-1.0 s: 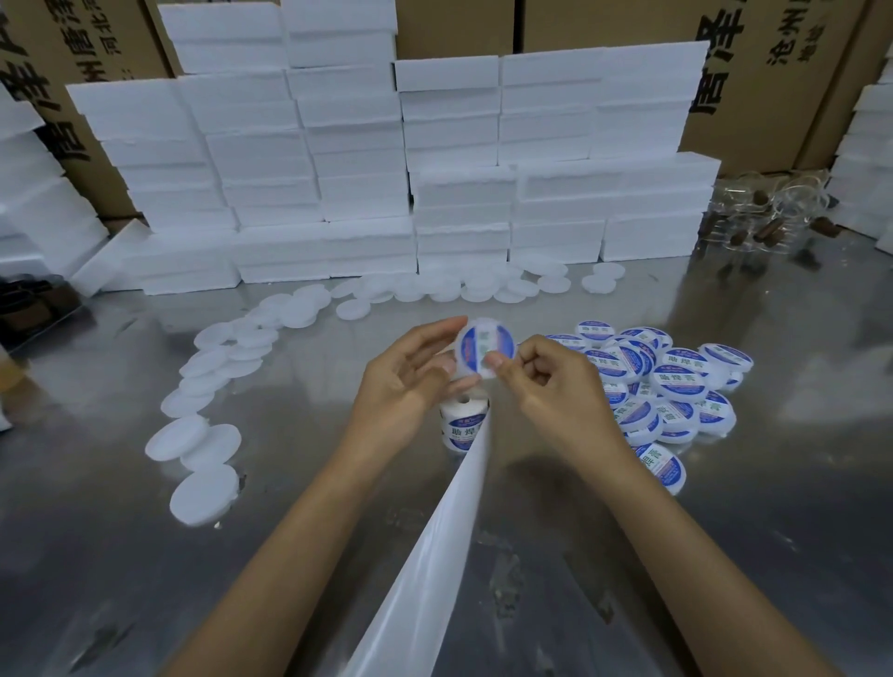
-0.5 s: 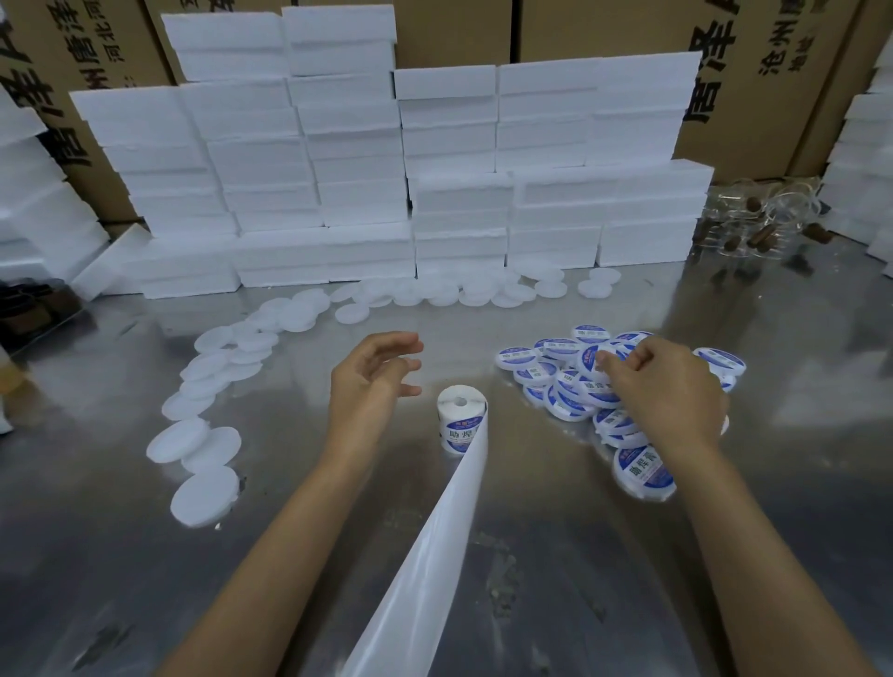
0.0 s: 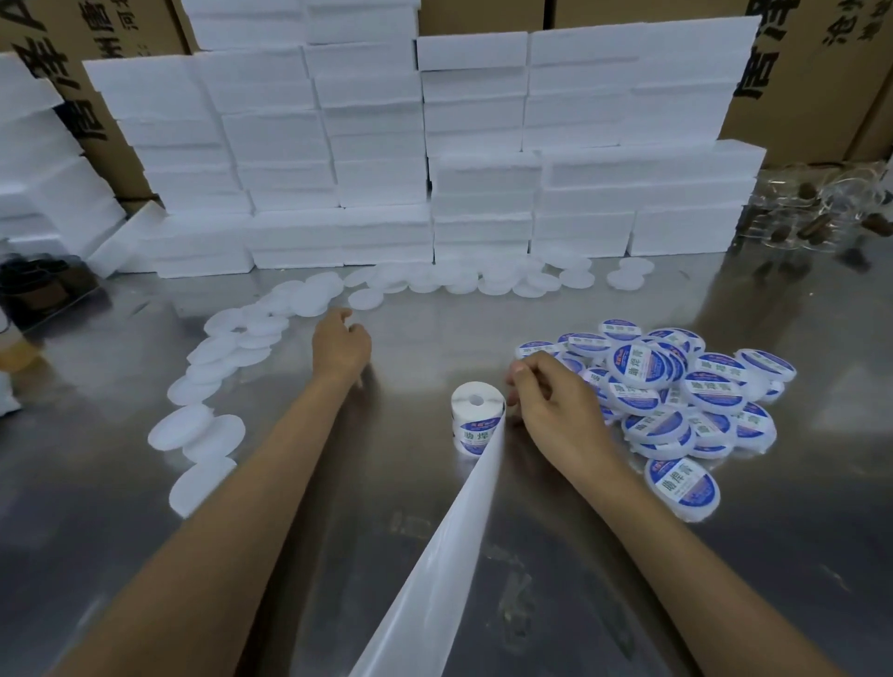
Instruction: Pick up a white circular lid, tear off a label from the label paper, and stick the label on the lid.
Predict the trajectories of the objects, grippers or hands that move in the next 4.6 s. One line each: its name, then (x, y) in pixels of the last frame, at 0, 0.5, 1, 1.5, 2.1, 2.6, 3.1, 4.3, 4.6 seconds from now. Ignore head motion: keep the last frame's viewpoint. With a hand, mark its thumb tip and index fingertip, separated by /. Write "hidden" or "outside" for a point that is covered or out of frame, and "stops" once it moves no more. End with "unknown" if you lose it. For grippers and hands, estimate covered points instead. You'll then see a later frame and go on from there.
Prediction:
white round lid: (366, 299) (382, 291) (382, 319) (439, 373) (430, 359) (435, 362) (432, 365) (487, 347) (497, 354)
round blue label sticker: hidden hidden hidden hidden (482, 419) (484, 416) (489, 412) (497, 352) (499, 355)
left hand: (353, 329)/(346, 312) (388, 304)/(356, 290) (381, 337)/(388, 306) (493, 390)/(464, 357) (483, 372)/(449, 332) (482, 375)/(456, 340) (476, 372)/(455, 339) (428, 297)/(494, 305) (452, 305)/(510, 308)
right hand: (518, 364)/(509, 389) (524, 362)/(510, 383) (511, 394)/(491, 383) (506, 402)/(488, 378) (493, 416)/(483, 386) (494, 416)/(489, 395) (491, 409)/(501, 402) (493, 346)/(519, 358) (490, 351)/(520, 361)

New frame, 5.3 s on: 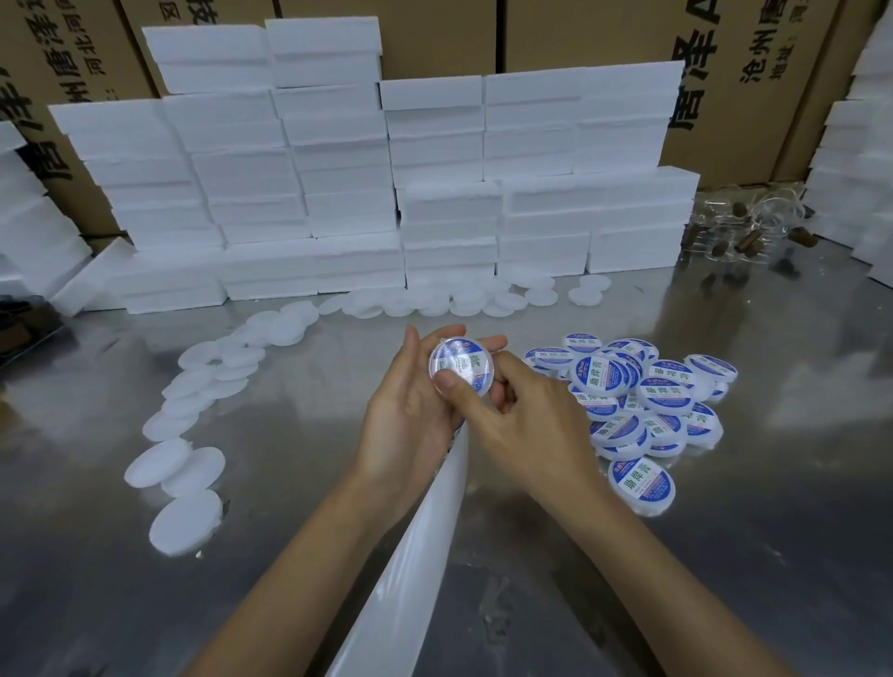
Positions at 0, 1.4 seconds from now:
left hand: (415, 334)/(475, 335) (453, 372)/(439, 368)
right hand: (449, 371)/(486, 402) (451, 390)/(484, 400)

